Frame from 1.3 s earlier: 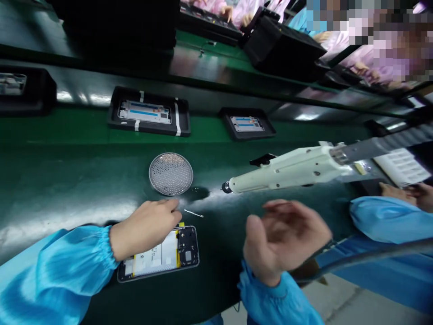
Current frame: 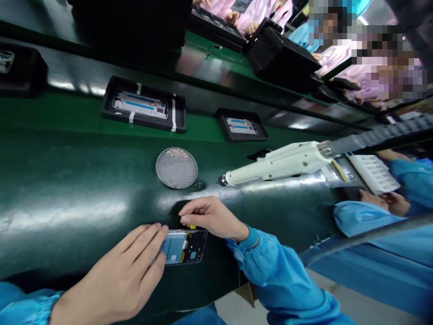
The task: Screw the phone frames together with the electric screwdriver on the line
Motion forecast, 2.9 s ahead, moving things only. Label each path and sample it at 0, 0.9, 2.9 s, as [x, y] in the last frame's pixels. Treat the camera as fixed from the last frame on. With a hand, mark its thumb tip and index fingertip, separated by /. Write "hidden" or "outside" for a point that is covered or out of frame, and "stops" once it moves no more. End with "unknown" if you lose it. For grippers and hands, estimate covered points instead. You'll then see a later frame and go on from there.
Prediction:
open phone frame with white battery: [168, 247] [177, 248] [188, 240]
left hand: [156, 264]/[163, 255] [162, 273]/[174, 255] unknown
right hand: [180, 220]/[178, 216] [195, 226]/[193, 225] [218, 232]/[197, 224]

